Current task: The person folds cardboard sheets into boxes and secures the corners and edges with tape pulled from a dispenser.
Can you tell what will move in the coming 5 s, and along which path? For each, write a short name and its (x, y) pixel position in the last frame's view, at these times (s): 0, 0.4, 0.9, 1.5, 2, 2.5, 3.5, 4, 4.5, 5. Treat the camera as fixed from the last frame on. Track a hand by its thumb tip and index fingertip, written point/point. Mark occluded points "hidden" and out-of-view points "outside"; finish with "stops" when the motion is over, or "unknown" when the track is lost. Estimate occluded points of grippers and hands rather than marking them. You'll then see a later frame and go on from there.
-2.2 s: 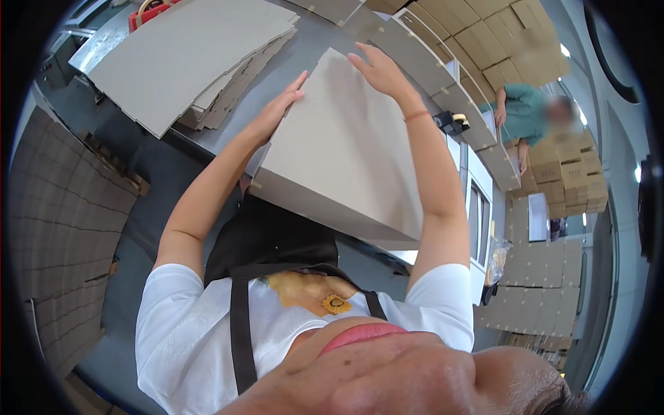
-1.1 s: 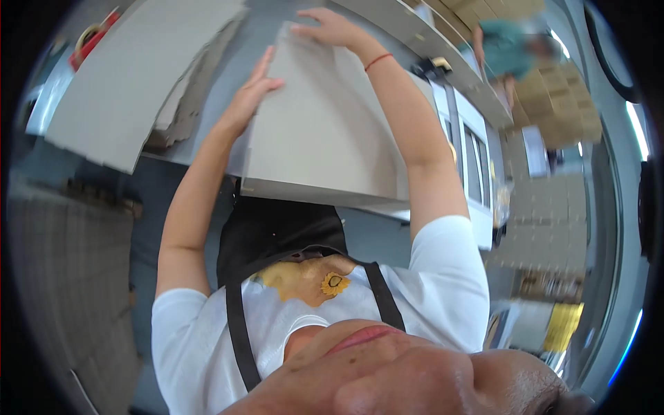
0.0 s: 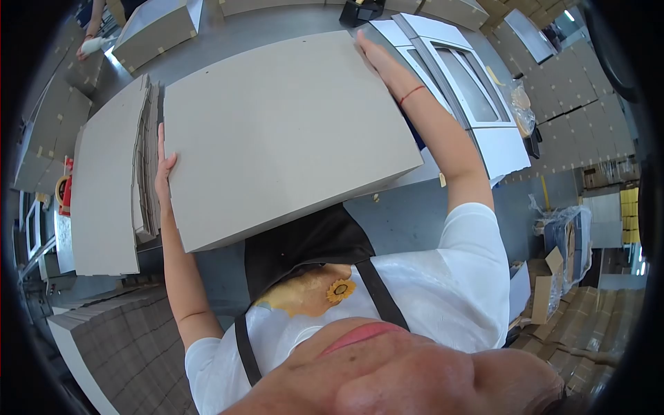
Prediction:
grey cardboard box: (285, 140) (281, 139) (275, 141) (272, 147) (272, 145) (274, 146) (273, 144) stops
piece of masking tape: hidden hidden hidden hidden (437, 118) (442, 121) (393, 140) stops
piece of masking tape: hidden hidden hidden hidden hidden hidden hidden (433, 114) (438, 119) (446, 126)
right hand: (354, 32)/(344, 49) (353, 33)/(342, 47) (380, 57)/(351, 64) (437, 113)/(437, 120) (447, 129)/(447, 128) (452, 122)/(453, 110) (399, 133)/(386, 134) (437, 114)/(436, 118) (446, 129)/(446, 122) (452, 126)/(448, 115)

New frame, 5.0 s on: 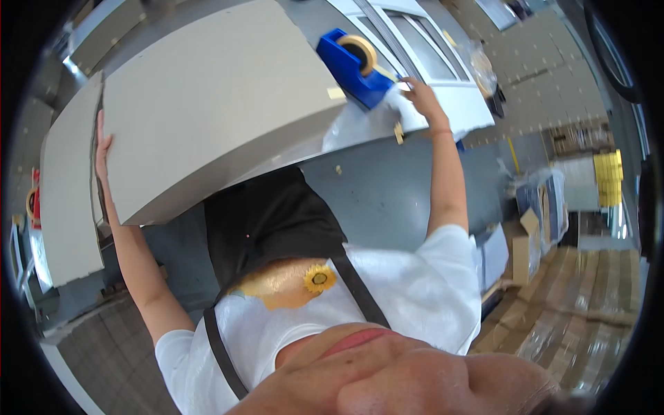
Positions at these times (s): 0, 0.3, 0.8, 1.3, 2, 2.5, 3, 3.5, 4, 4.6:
piece of masking tape: (399, 85) (341, 35) (296, 32) stops
piece of masking tape: hidden hidden hidden hidden hidden (383, 73) (393, 76) (390, 76) (403, 81) outside
right hand: (406, 85)/(402, 75) (345, 29)/(336, 14) (290, 35)/(285, 21) (299, 41)/(297, 41) (368, 42)/(367, 49) (387, 75)/(388, 77) (400, 79)/(401, 81) (396, 84)/(397, 78) (399, 87)/(397, 75) outside

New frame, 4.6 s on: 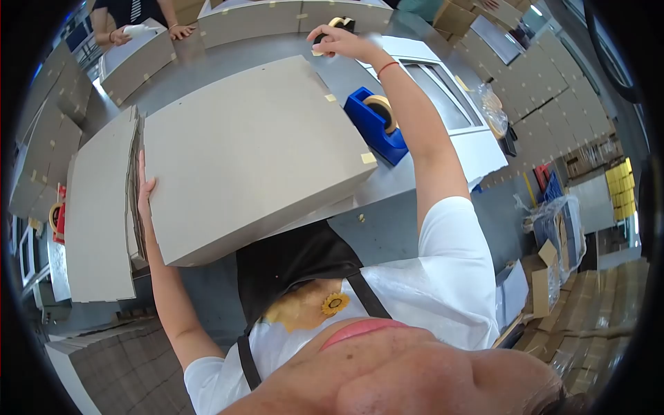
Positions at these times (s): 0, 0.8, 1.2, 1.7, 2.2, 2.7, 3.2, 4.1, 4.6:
grey cardboard box: hidden hidden hidden hidden hidden hidden hidden (233, 165) (214, 176)
piece of masking tape: (317, 51) (300, 58) stops
piece of masking tape: hidden hidden hidden hidden hidden (409, 131) (415, 136) (160, 94) (147, 121)
right hand: (313, 47)/(309, 41) (294, 59)/(299, 52) (305, 49)/(316, 50) (295, 62)/(312, 64) (390, 96)/(396, 101) (410, 129)/(413, 133) (422, 146)/(423, 137) (164, 82)/(157, 67) (146, 121)/(146, 105)

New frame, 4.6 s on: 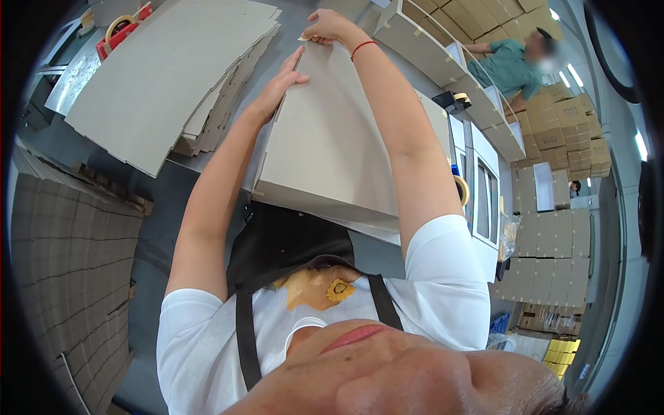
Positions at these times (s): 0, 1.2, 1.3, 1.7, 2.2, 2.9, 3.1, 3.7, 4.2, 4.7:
grey cardboard box: (337, 140) (358, 145) (367, 147) (384, 170) (371, 174) (369, 162) (346, 167) (337, 167) (347, 159) (381, 175)
piece of masking tape: hidden hidden hidden hidden (459, 221) (417, 115) (298, 67) (296, 80) (294, 86) (297, 87)
left hand: (307, 77)/(303, 48) (299, 85)/(297, 60) (296, 108)/(289, 82) (273, 125)/(276, 105) (255, 114)/(266, 107) (276, 124)/(284, 88) (283, 127)/(283, 84) (282, 124)/(287, 87) (283, 126)/(284, 86) (280, 175)/(278, 126)
right hand: (302, 36)/(308, 23) (380, 64)/(388, 60) (447, 98)/(448, 99) (461, 216)/(457, 219) (462, 230)/(465, 226) (429, 118)/(433, 100) (300, 70)/(300, 46) (289, 77)/(298, 70) (326, 110)/(302, 95) (467, 212)/(467, 214)

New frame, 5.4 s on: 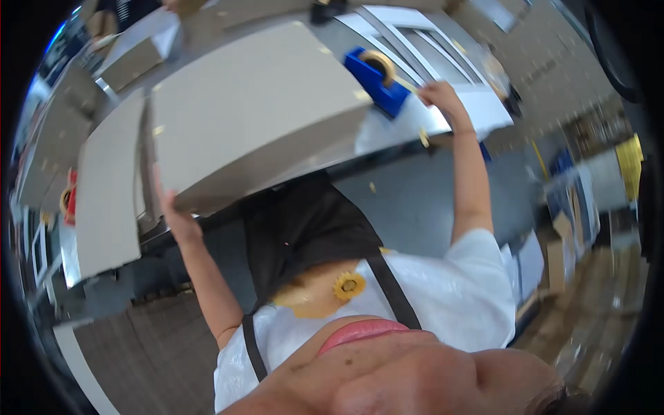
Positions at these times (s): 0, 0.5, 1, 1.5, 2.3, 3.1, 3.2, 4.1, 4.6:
grey cardboard box: (257, 119) (262, 123) (207, 151) (193, 163) (193, 163) (202, 145) (209, 139) (237, 69) (209, 49)
piece of masking tape: (413, 89) (417, 105) (186, 138) (160, 183) (165, 182) (169, 189) (168, 190) hidden hidden
left hand: (171, 191)/(159, 168) (167, 192)/(157, 170) (177, 189)/(164, 172) (146, 195)/(151, 197) (149, 193)/(155, 197) (174, 208)/(153, 190) (181, 209)/(164, 191) (153, 179)/(169, 152) (191, 142)/(182, 135)
right hand: (417, 91)/(424, 101) (417, 112)/(411, 106) (182, 137)/(176, 128) (146, 186)/(146, 177) (156, 185)/(172, 175) (193, 194)/(178, 189) (212, 191)/(200, 185) (350, 25)/outside (191, 48)/(196, 15)

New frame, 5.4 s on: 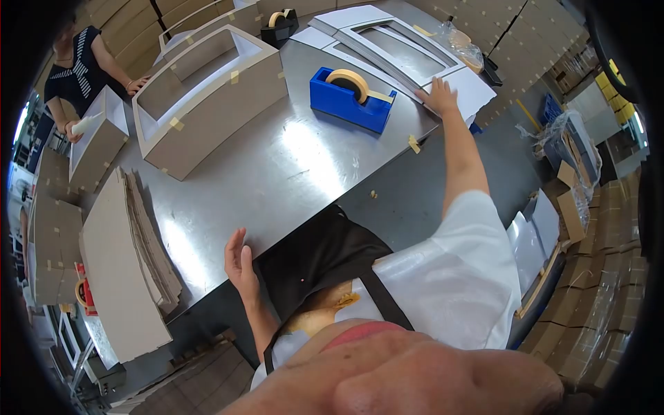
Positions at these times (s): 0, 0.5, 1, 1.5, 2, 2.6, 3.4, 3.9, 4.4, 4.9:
cardboard box blank with window: (403, 52) (418, 52) (448, 70) (330, 58) (226, 185) (235, 183) (233, 173) (217, 176) stops
flat grey cardboard sheet: (117, 270) (117, 270) (117, 270) (117, 270) (117, 270) (117, 270) (117, 270) (117, 270) (130, 275) (126, 287)
left hand: (246, 248)/(237, 231) (323, 205)/(328, 187) (466, 97)/(469, 93) (100, 101)/(99, 51) (159, 293)/(158, 270) (183, 261)/(183, 258) (174, 291)/(157, 284) (122, 354)/(118, 361) (118, 351)/(119, 360) (123, 356)/(126, 366)
right hand: (418, 90)/(434, 74) (463, 91)/(460, 83) (483, 135)/(483, 125) (422, 32)/(442, 35) (355, 91)/(364, 49) (311, 138)/(319, 105) (326, 146)/(327, 110) (362, 172)/(355, 162) (253, 304)/(234, 294) (171, 315)/(171, 299)

